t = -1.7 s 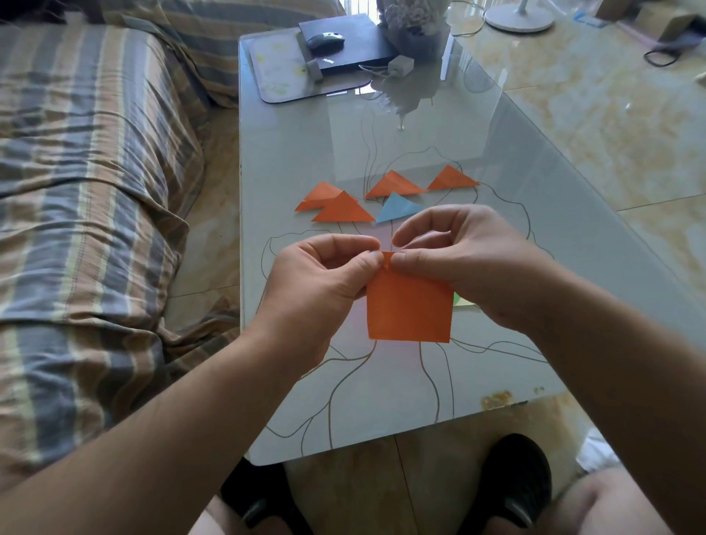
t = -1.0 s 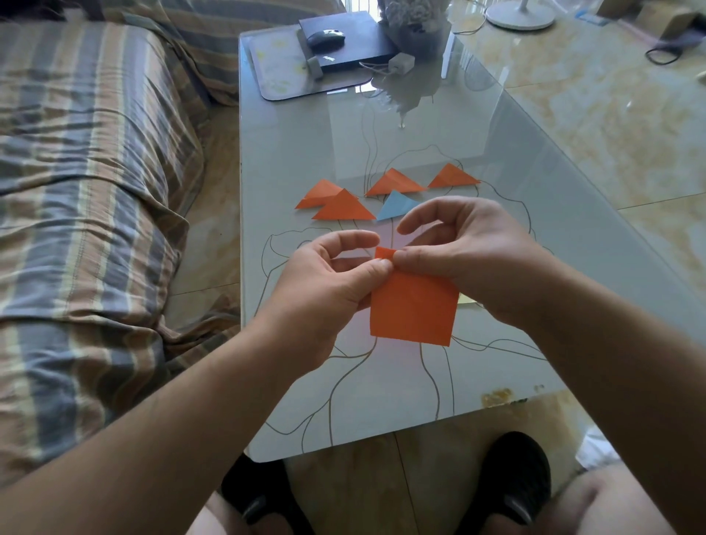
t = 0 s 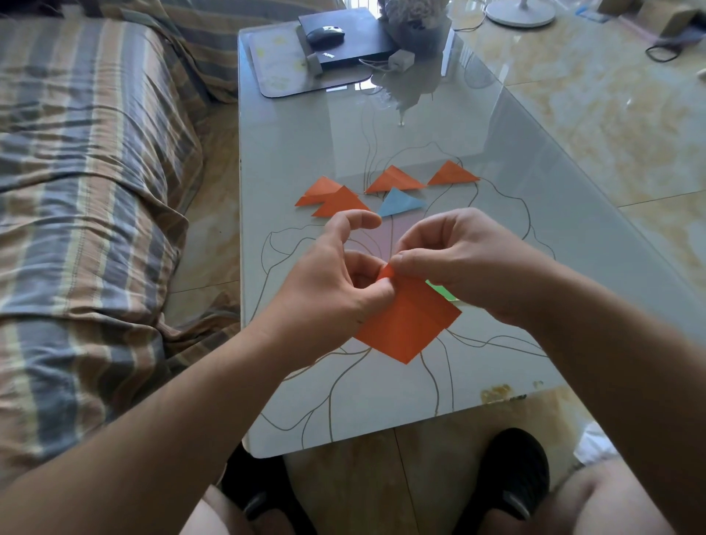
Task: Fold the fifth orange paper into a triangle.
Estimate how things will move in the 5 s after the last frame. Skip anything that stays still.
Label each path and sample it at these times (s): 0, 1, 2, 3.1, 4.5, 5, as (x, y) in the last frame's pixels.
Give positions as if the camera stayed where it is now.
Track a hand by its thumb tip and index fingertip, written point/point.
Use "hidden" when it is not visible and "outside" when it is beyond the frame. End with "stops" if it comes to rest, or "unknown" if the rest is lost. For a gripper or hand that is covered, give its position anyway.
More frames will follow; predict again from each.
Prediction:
orange paper: (407, 312) (394, 302) (357, 253) (373, 243) (357, 233) (375, 272)
left hand: (390, 279)/(384, 222) (393, 257)/(365, 212) (364, 247)/(353, 228) (369, 238)/(363, 226) (348, 236)/(346, 205) (368, 259)/(382, 258)
right hand: (389, 262)/(394, 271) (392, 239)/(396, 255) (393, 251)/(387, 241) (406, 230)/(406, 224) (387, 255)/(396, 248) (376, 260)/(376, 252)

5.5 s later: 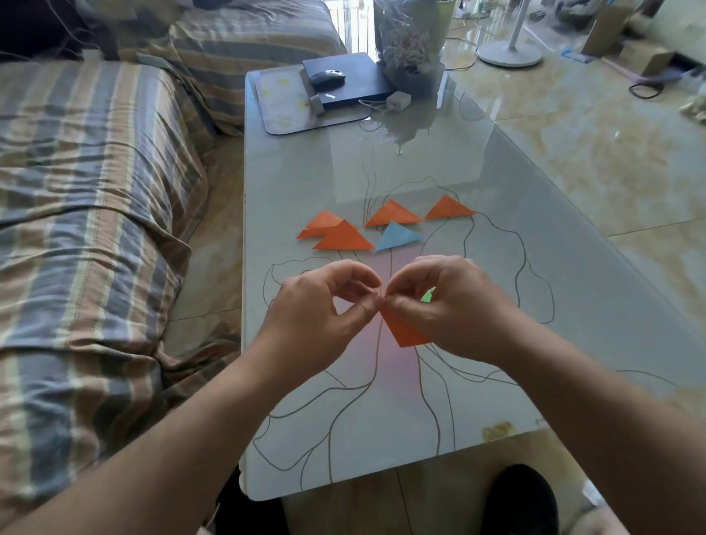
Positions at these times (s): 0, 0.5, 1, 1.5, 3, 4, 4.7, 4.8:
orange paper: (404, 327) (395, 323) (388, 310) (380, 306) (380, 294) (386, 307) (361, 257) (360, 253)
left hand: (380, 295)/(377, 289) (374, 292)/(374, 299) (360, 280)/(362, 292) (352, 279)/(352, 290) (349, 286)/(352, 289) (371, 285)/(375, 278) (320, 238)/(324, 241) (315, 244)/(318, 244)
right hand: (388, 296)/(388, 304) (378, 301)/(380, 308) (383, 289)/(389, 301) (387, 286)/(389, 296) (366, 334)/(361, 275) (379, 282)/(376, 285) (418, 259)/(419, 268) (414, 249)/(421, 249)

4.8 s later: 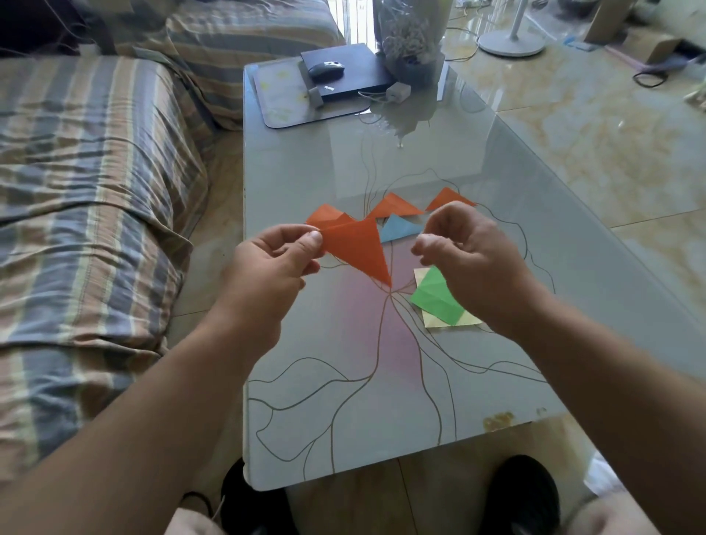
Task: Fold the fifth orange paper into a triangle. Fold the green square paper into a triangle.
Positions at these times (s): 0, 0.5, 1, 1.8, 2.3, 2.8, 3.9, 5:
orange paper: (360, 245) (393, 272) (396, 293) (387, 246) (465, 216) stops
green square paper: (438, 297) (438, 297) (438, 297) (438, 297) (438, 297) (476, 244) (416, 261) (347, 270)
left hand: (315, 236)/(317, 236) (354, 273)/(360, 265) (365, 282)/(372, 280) (350, 245)/(345, 242) (433, 293)/(429, 270) (447, 292)/(422, 259) (385, 281)/(386, 265) (360, 281)/(357, 263)
right hand: (414, 240)/(421, 241) (403, 266)/(401, 255) (374, 280)/(379, 288) (417, 240)/(411, 282) (486, 223)/(487, 226) (477, 231)/(482, 212) (443, 276)/(451, 242) (385, 337)/(381, 323)

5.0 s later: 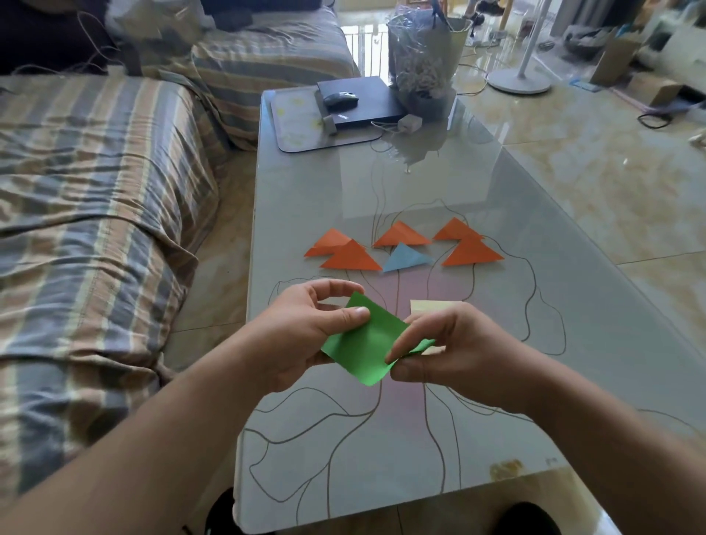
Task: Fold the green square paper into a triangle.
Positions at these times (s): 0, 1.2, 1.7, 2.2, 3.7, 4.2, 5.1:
green square paper: (372, 340) (379, 346) (384, 344) (384, 342) (374, 335) (382, 325) (387, 333)
left hand: (367, 314)/(365, 294) (377, 340)/(382, 324) (372, 323)/(377, 326) (387, 331)/(390, 328) (378, 313)/(379, 302) (381, 304)/(377, 298) (376, 312)/(377, 316)
right hand: (391, 374)/(387, 360) (390, 332)/(404, 343) (394, 328)/(416, 333) (393, 329)/(415, 325) (417, 313)/(421, 302) (406, 304)/(405, 281) (399, 310)/(401, 320)

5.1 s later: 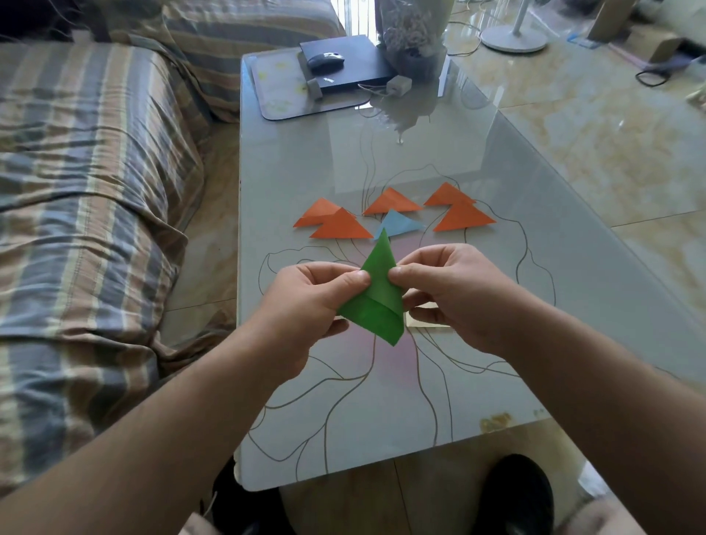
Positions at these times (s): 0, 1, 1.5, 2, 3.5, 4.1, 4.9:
green square paper: (376, 296) (372, 288) (371, 281) (371, 285) (369, 327) (363, 306) (374, 345)
left hand: (365, 276)/(367, 280) (360, 269)/(360, 276) (355, 264)/(359, 272) (353, 267)/(355, 272) (374, 297)/(378, 302) (358, 276)/(360, 288) (378, 314)/(369, 299)
right hand: (388, 273)/(391, 283) (379, 277)/(386, 299) (382, 273)/(389, 313) (397, 259)/(405, 284) (382, 310)/(388, 319) (390, 287)/(401, 295) (368, 323)/(368, 301)

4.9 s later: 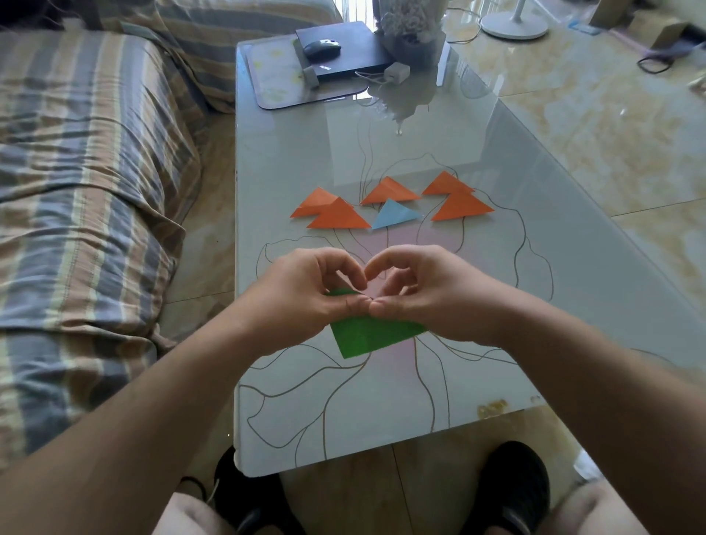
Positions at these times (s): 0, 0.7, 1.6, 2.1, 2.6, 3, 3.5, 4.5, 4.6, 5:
green square paper: (372, 332) (360, 340) (377, 242) (372, 242) (372, 264) (379, 255) (379, 247) (368, 241) (371, 242) (370, 229)
left hand: (376, 302)/(366, 287) (380, 296)/(373, 260) (347, 249)/(356, 242) (330, 253)/(352, 236) (355, 261)/(338, 218) (354, 270)/(356, 253) (326, 276)/(360, 261) (347, 254)/(351, 235) (345, 248)/(346, 233) (359, 257)/(359, 223)
right hand: (365, 310)/(365, 288) (374, 314)/(366, 287) (406, 249)/(386, 236) (389, 257)/(389, 220) (389, 250)/(389, 246) (406, 243)/(409, 235) (408, 248)/(396, 237) (414, 260)/(387, 232) (396, 253)/(386, 228) (391, 249)/(390, 223)

